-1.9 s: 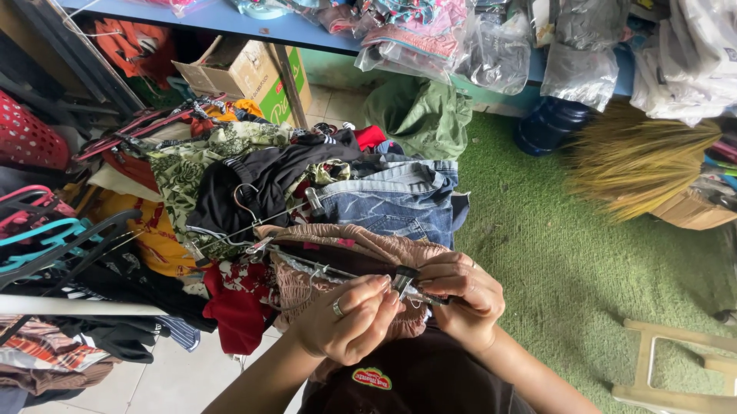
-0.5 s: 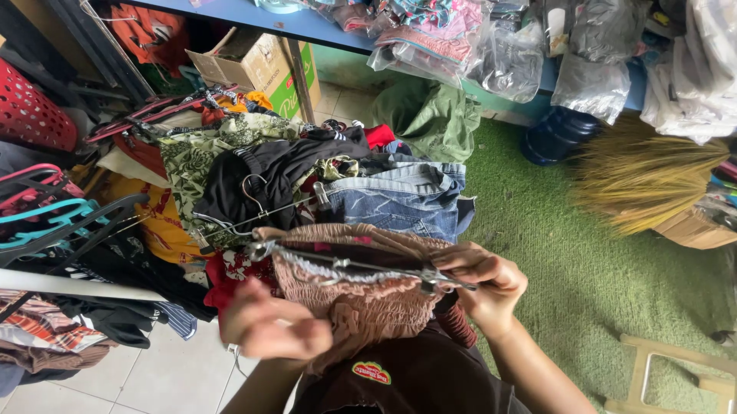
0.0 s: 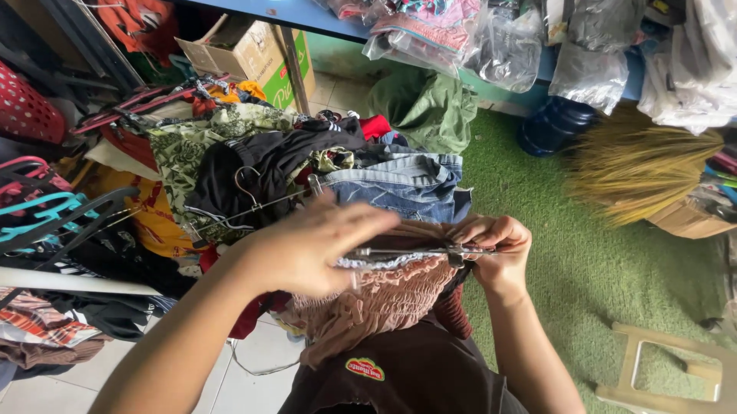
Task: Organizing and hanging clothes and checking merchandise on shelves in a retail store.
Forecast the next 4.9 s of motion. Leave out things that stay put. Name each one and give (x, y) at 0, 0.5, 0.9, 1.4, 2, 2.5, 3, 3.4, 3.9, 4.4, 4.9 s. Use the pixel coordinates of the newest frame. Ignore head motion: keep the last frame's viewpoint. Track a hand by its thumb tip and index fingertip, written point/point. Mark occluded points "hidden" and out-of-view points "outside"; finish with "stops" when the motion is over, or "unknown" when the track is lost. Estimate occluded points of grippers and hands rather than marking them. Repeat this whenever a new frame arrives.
clip hanger with pink smocked top and other garments: (374, 282) (374, 262) (375, 255) (369, 254) (366, 259) (366, 260) (370, 284) (373, 292) (374, 295) (370, 295) (378, 293)
left hand: (347, 258)/(375, 209) (391, 276)/(418, 247) (385, 283)/(422, 243) (421, 263)/(431, 254) (432, 260)/(431, 255) (432, 261)/(430, 260) (436, 243)/(445, 233) (437, 253)/(434, 241) (438, 258)/(441, 254) (444, 264)/(449, 262) (416, 265)/(420, 256)
right hand: (465, 248)/(484, 247) (467, 266)/(485, 250) (468, 269)/(447, 271) (455, 279)/(437, 287) (453, 277)/(440, 296) (454, 276)/(442, 298) (450, 276)/(437, 299) (445, 279)/(436, 303) (443, 282)/(437, 306) (440, 284)/(435, 306) (450, 273)/(442, 299)

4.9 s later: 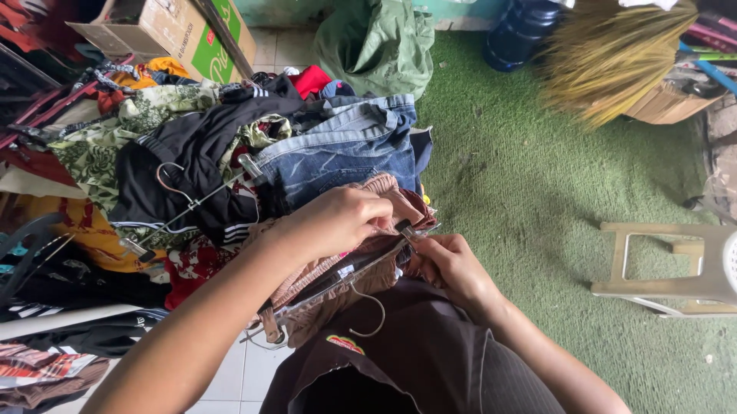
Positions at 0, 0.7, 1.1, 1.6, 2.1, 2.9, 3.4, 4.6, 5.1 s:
clip hanger with pink smocked top and other garments: (343, 267) (337, 272) (337, 278) (337, 273) (335, 244) (314, 240) (301, 251) hidden hidden
left hand: (376, 234)/(379, 225) (388, 239)/(383, 236) (386, 247)/(392, 244) (384, 248)/(392, 248) (311, 324)/(336, 293) (232, 217)/(219, 205) (228, 201)/(226, 171) unknown
right hand: (418, 238)/(412, 264) (419, 248)/(416, 275) (420, 249)/(416, 275) (418, 243)/(416, 272) (423, 204)/(415, 229) (433, 212)/(429, 205) (386, 218)/(382, 206) (410, 276)/(421, 245) (385, 359)/(371, 346)

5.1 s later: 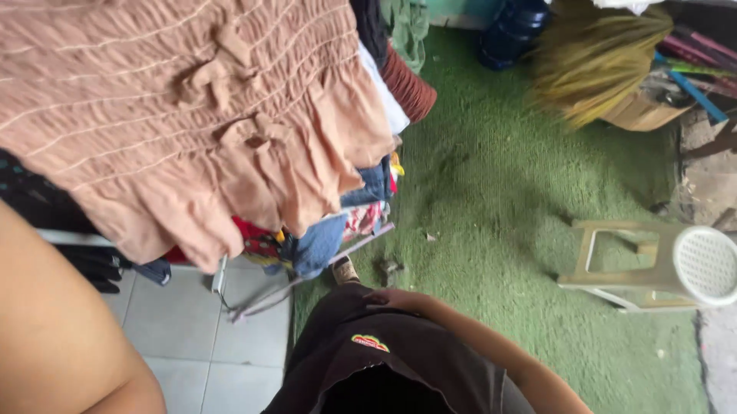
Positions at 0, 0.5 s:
right hand: (372, 324)/(358, 312) (402, 320)/(404, 316)

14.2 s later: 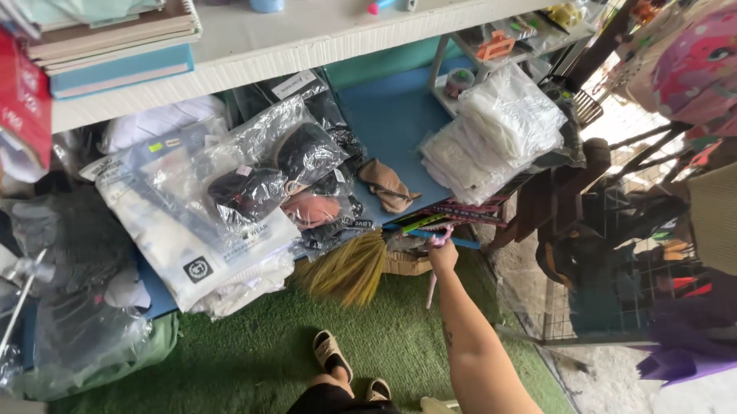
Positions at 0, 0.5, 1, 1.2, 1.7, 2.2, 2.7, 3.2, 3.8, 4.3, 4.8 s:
metal clip hanger: hidden hidden (179, 263) (230, 244) (227, 356) outside outside (159, 320) (149, 298) (249, 215) (135, 249)
pink plastic hanger: (435, 262) (419, 229) (417, 256) (416, 282) (108, 391) stops
black bra in clear plastic bag: (267, 170) (267, 170) (267, 170) (267, 170) (267, 170) (267, 170) (267, 170) (267, 170) (267, 170) (267, 170) (148, 303)
right hand: (425, 237)/(436, 235) (415, 217)/(425, 213) (419, 250)/(440, 242) (425, 260)/(434, 249) (247, 320)/(237, 280) (370, 341)/(364, 319) outside (208, 304)/(199, 305) (148, 304)/(136, 288) (190, 232)/(177, 220) (72, 280)/(63, 261)

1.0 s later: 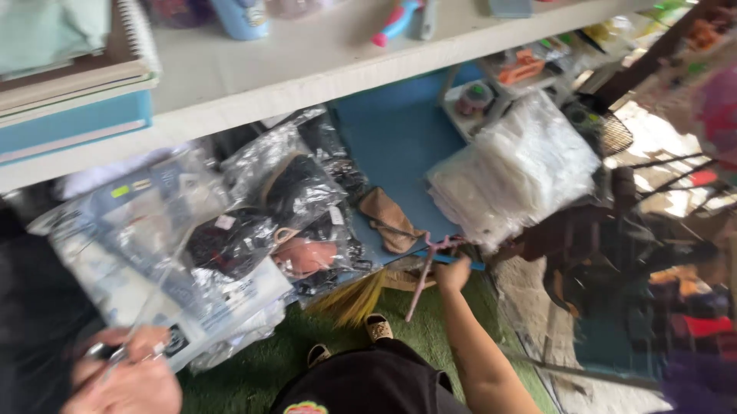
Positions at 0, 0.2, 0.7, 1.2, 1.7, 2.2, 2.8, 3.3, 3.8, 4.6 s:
metal clip hanger: (144, 310) (195, 298) outside outside outside (125, 376) (110, 355) (223, 251) (76, 313) outside
pink plastic hanger: (427, 265) (424, 314) outside stops
black bra in clear plastic bag: (259, 213) (259, 213) (259, 213) (259, 213) (259, 213) (259, 213) (259, 213) (259, 213) (120, 347) (136, 359)
left hand: (110, 412)/(137, 387) (81, 411)/(127, 366) outside outside outside outside/(71, 399) (111, 364)/(110, 354) outside (1, 371)/outside (10, 413)/outside
right hand: (429, 258)/(453, 249) (435, 284)/(446, 272) outside/(186, 375) outside/(355, 409) outside (183, 354)/(171, 356) (106, 366)/(92, 346) (156, 272)/(140, 259) (3, 355)/outside outside

